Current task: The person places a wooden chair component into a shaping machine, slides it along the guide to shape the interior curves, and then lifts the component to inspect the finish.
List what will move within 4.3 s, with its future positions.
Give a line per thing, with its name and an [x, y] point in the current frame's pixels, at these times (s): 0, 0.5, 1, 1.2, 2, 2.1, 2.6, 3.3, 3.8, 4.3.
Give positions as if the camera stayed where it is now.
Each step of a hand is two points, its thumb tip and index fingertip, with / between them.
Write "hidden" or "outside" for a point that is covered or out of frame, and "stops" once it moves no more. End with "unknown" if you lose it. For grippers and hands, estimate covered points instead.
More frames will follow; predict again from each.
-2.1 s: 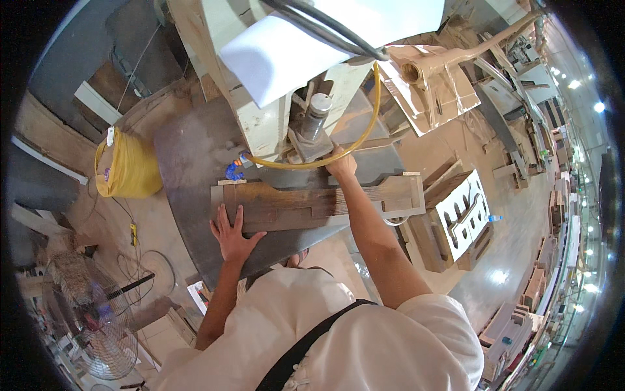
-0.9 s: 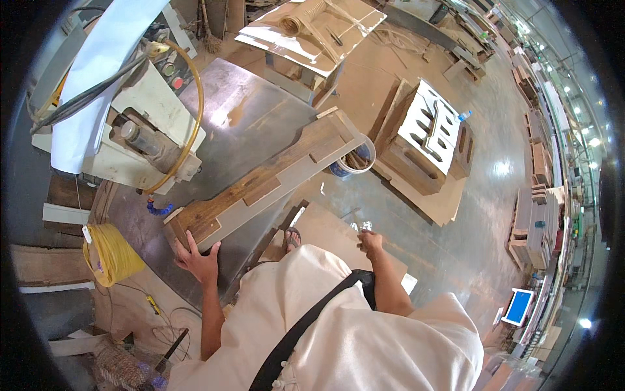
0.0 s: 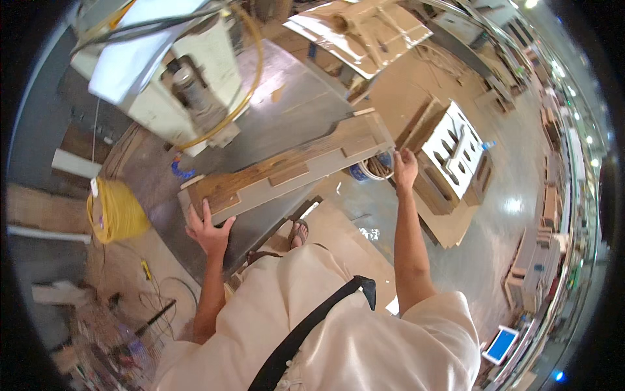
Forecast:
curved dark wooden chair component: [288, 161] [284, 163] [242, 204] [232, 207] [217, 207] [220, 207] [241, 211] [258, 211] [248, 201] [258, 217]
long template jig with wooden stop blocks: [292, 179] [293, 180] [249, 221] [241, 223] [230, 216] [232, 215] [257, 216] [275, 212] [266, 204] [275, 218]
left hand: [232, 219]/[205, 201] [233, 220]/[205, 201] [196, 269]/[168, 257] [198, 280]/[169, 271] [207, 282]/[177, 281] [212, 283]/[181, 283] [259, 290]/[232, 297] [286, 283]/[263, 293] [274, 273]/[250, 283] [283, 293]/[259, 302]
right hand: [394, 153]/[402, 150] [356, 148]/[364, 134] [284, 190]/[301, 162] [267, 185]/[278, 155] [251, 162]/[251, 132] [252, 160]/[251, 130] [260, 147]/[250, 122] [264, 136]/[250, 113] [257, 127]/[249, 106] [267, 146]/[255, 121]

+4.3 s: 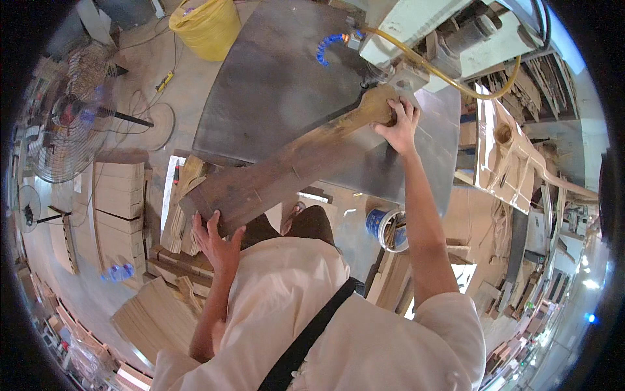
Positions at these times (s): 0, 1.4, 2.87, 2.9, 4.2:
curved dark wooden chair component: [295, 154] [308, 156] [313, 138] [312, 137] [378, 113]
long template jig with wooden stop blocks: [306, 172] [320, 172] [324, 151] [323, 150] [363, 120]
left hand: [240, 228]/[216, 210] [261, 249]/[244, 221] [266, 215]/[244, 187] [264, 213]/[244, 184] [305, 78]/[314, 47]
right hand: [375, 126]/[391, 101] [384, 115]/[394, 89] [392, 106]/[394, 101] [393, 106]/[395, 101] [413, 179]/[436, 190]

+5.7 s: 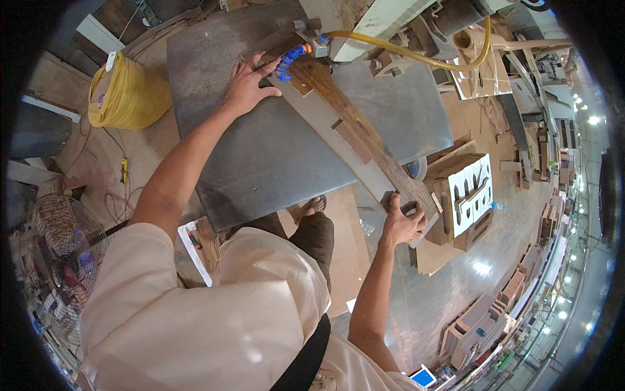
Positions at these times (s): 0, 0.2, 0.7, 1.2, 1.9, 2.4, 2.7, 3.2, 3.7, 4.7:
curved dark wooden chair component: [358, 125] [357, 125] [356, 126] [341, 148] [282, 146] [287, 133] [318, 144] [361, 225] [394, 260] [397, 282]
long template jig with wooden stop blocks: [346, 143] [345, 143] [344, 145] [331, 168] [303, 168] stops
left hand: [278, 92]/[279, 59] [278, 91]/[280, 59] [278, 92]/[280, 61] [252, 132]/[247, 96] [231, 175]/[225, 140] [225, 156]/[219, 130] [235, 151]/[233, 127] [273, 218]/[282, 208] [317, 251]/[334, 227] [328, 257]/[351, 237]
right hand: [394, 197]/[417, 207] [393, 198]/[416, 208] [391, 203]/[413, 214] [388, 210]/[411, 213] [362, 226]/[356, 242] [327, 274]/[323, 283] [328, 283]/[326, 286] [333, 296]/[330, 296] [337, 305]/[333, 305] [371, 319]/[375, 312]

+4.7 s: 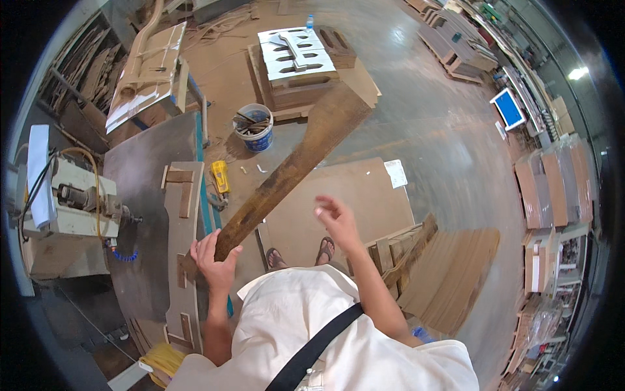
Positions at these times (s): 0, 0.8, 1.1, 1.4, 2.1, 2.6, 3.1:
curved dark wooden chair component: [283, 179] [300, 216] [302, 220] [310, 228] [310, 233] [305, 214] [360, 221]
left hand: [237, 248]/[218, 231] [220, 254]/[210, 248] [222, 256]/[213, 250] [227, 260]/[209, 244] [228, 260]/[212, 233] [227, 248]/[212, 224] [308, 248]/[303, 224]
right hand: [322, 206]/[325, 197] [382, 174]/[393, 155] [392, 175]/[397, 163] [406, 172]/[406, 165] [400, 177]/[403, 175] [427, 176]/[440, 172] [361, 228]/[353, 226]

